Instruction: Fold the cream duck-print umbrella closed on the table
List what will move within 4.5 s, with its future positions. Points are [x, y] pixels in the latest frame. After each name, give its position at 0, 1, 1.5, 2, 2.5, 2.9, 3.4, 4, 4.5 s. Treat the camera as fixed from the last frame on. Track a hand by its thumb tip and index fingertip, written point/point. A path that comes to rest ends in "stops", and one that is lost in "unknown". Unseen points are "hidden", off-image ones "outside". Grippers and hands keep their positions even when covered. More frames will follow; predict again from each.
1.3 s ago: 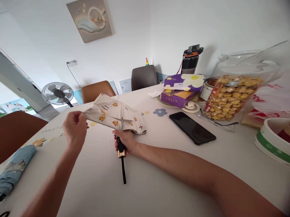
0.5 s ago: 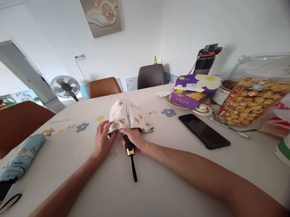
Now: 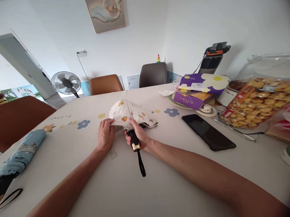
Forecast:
cream duck-print umbrella: [129, 118] [129, 119] [124, 119] [122, 120] [116, 122] [117, 116] [123, 113] [109, 131] [111, 129]
left hand: [111, 125]/[114, 122] [109, 129]/[114, 125] [113, 131]/[120, 129] [116, 127]/[121, 126] [112, 128]/[118, 123] [116, 120]/[121, 124] [116, 126]/[115, 125] [113, 126]/[120, 127] [113, 125]/[113, 124]
right hand: [128, 119]/[126, 128] [126, 121]/[128, 128] [123, 126]/[125, 135] [121, 128]/[122, 141] [118, 133]/[119, 144] [121, 124]/[124, 141] [124, 119]/[125, 135] [107, 147]/[118, 153] [110, 141]/[119, 152]

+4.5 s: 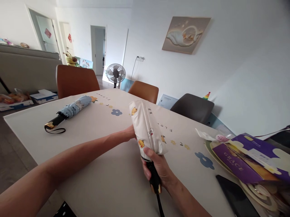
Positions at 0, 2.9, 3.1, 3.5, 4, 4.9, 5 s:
cream duck-print umbrella: [146, 135] [164, 135] stops
left hand: [146, 133]/[146, 131] [175, 140]/[177, 139] [178, 133]/[179, 134] [151, 119]/[150, 119] [136, 123]/[133, 127] [145, 129]/[148, 125] [155, 131]/[158, 126]
right hand: [145, 146]/[146, 161] [151, 143]/[151, 143] unknown

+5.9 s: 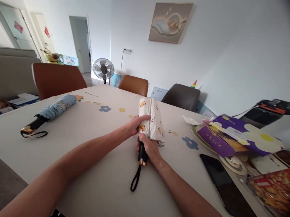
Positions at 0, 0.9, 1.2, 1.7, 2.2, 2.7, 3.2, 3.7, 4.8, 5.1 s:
cream duck-print umbrella: [148, 123] [142, 121] [150, 123] [150, 120] [149, 120] [148, 122] [149, 125] [148, 123] [145, 121] [145, 121]
left hand: [152, 116]/[151, 118] [140, 103]/[139, 106] [145, 110]/[139, 104] [160, 138]/[163, 133] [156, 126]/[156, 130] [146, 121]/[150, 123] [154, 117]/[148, 117] [139, 105]/[136, 105] [126, 110]/[133, 103] [123, 115]/[128, 110]

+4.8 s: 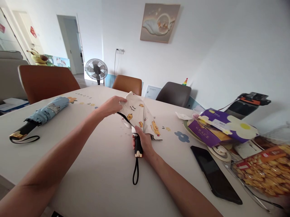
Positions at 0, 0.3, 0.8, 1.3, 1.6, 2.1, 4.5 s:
left hand: [119, 109]/[126, 102] [117, 114]/[121, 109] [130, 111]/[131, 111] [141, 113]/[139, 115] [140, 112]/[143, 115] [139, 111]/[140, 113] [154, 127]/[154, 131]
right hand: [135, 126]/[134, 136] [135, 127]/[135, 135] [133, 129]/[135, 135] [132, 131]/[134, 136] [132, 131]/[133, 138] [132, 129]/[128, 136] [134, 133]/[136, 137]

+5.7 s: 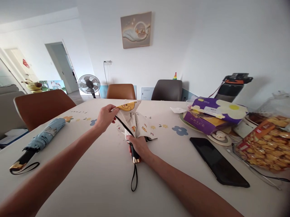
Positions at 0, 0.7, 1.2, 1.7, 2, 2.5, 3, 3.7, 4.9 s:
cream duck-print umbrella: [131, 125] [131, 124] [131, 124] [131, 124] [133, 124] [131, 128] [126, 129] [140, 125] [135, 128]
left hand: [118, 110]/[118, 110] [107, 122]/[110, 115] [104, 127]/[107, 119] [110, 123]/[113, 118] [134, 122]/[132, 117] [130, 110]/[130, 114] [113, 104]/[115, 108] [142, 120]/[138, 118] [136, 120]/[139, 125]
right hand: [127, 137]/[130, 141] [127, 137]/[130, 140] [130, 130]/[131, 138] [129, 136]/[131, 138] [129, 135]/[129, 135] [126, 143]/[130, 146] [124, 144]/[127, 144] [131, 137]/[132, 138] [130, 132]/[126, 130]

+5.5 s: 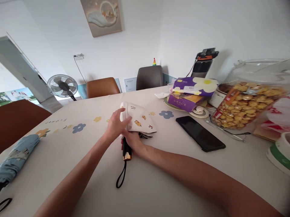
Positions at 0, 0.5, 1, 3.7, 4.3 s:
cream duck-print umbrella: [131, 121] [128, 121] [131, 120] [118, 122] [115, 122]
left hand: [131, 117]/[127, 110] [146, 136]/[149, 133] [130, 112]/[134, 109] [119, 129]/[118, 131] [118, 130]/[117, 124]
right hand: [120, 131]/[121, 134] [122, 135]/[130, 127] [120, 135]/[123, 139] [115, 137]/[121, 146] [116, 133]/[116, 137]

